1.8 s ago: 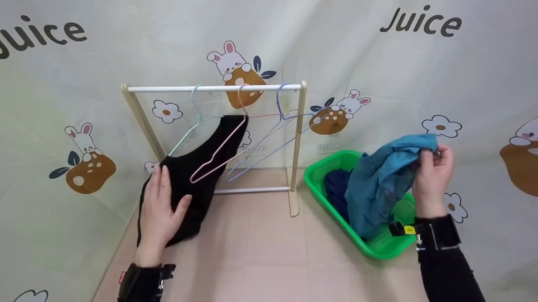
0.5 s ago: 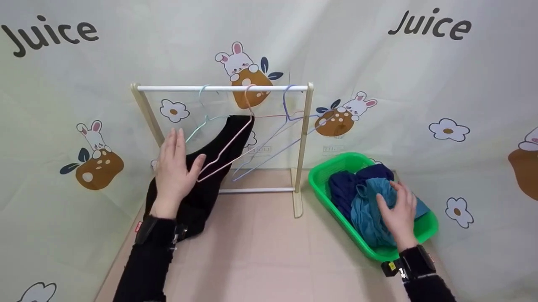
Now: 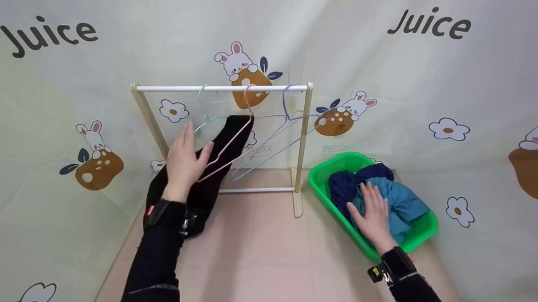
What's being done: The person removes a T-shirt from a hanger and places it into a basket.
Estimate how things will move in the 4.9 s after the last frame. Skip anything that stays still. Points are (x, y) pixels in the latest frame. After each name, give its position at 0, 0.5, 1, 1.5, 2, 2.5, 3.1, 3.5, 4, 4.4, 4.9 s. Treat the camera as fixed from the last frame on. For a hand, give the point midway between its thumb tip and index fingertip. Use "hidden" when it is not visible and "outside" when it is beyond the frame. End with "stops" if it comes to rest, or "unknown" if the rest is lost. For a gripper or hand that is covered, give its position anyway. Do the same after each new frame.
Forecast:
black T-shirt: (200, 181) (200, 181) (199, 174) (196, 181) (199, 198) (202, 206) (204, 216) (207, 216) (207, 216) (211, 219) (214, 225)
light blue hanger: (207, 132) (207, 132) (202, 124) (194, 143) (197, 172) (201, 188) (220, 210) (232, 218) (238, 220) (248, 222) (254, 219)
left hand: (197, 136) (202, 130) (190, 121) (183, 144) (185, 172) (188, 192) (212, 214) (229, 220) (233, 221) (242, 224) (251, 219)
right hand: (352, 197) (329, 208) (323, 213) (322, 214) (318, 218) (317, 221) (304, 224) (293, 222) (290, 219) (290, 216) (293, 221)

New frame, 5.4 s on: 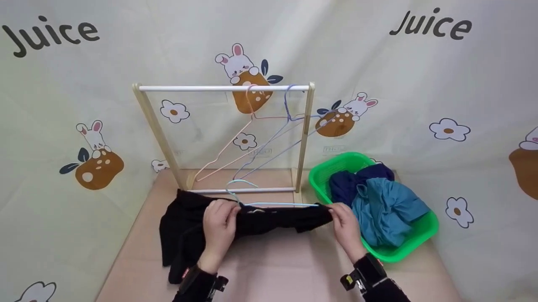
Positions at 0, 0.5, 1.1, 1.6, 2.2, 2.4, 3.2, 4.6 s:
black T-shirt: (235, 225) (243, 228) (246, 231) stops
light blue hanger: (248, 210) (253, 210) (268, 215) (284, 210) (313, 195) (309, 198) (292, 200) (177, 147)
left hand: (237, 208) (243, 206) (257, 209) (247, 209) (235, 205) (236, 202) (228, 205) (134, 201)
right hand: (324, 211) (324, 207) (321, 210) (339, 209) (371, 207) (368, 208) (350, 202) (333, 212)

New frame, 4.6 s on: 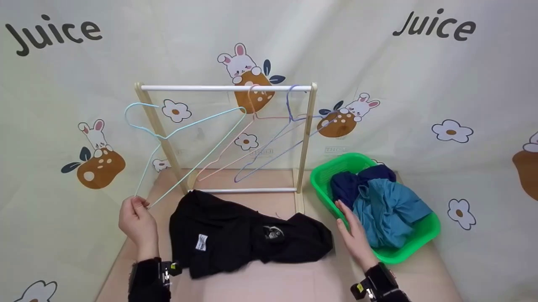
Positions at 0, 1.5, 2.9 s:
black T-shirt: (247, 235) (247, 235) (286, 223)
light blue hanger: (179, 147) (213, 133) (213, 133)
left hand: (136, 201) (165, 181) (234, 216)
right hand: (335, 213) (282, 239) (324, 197)

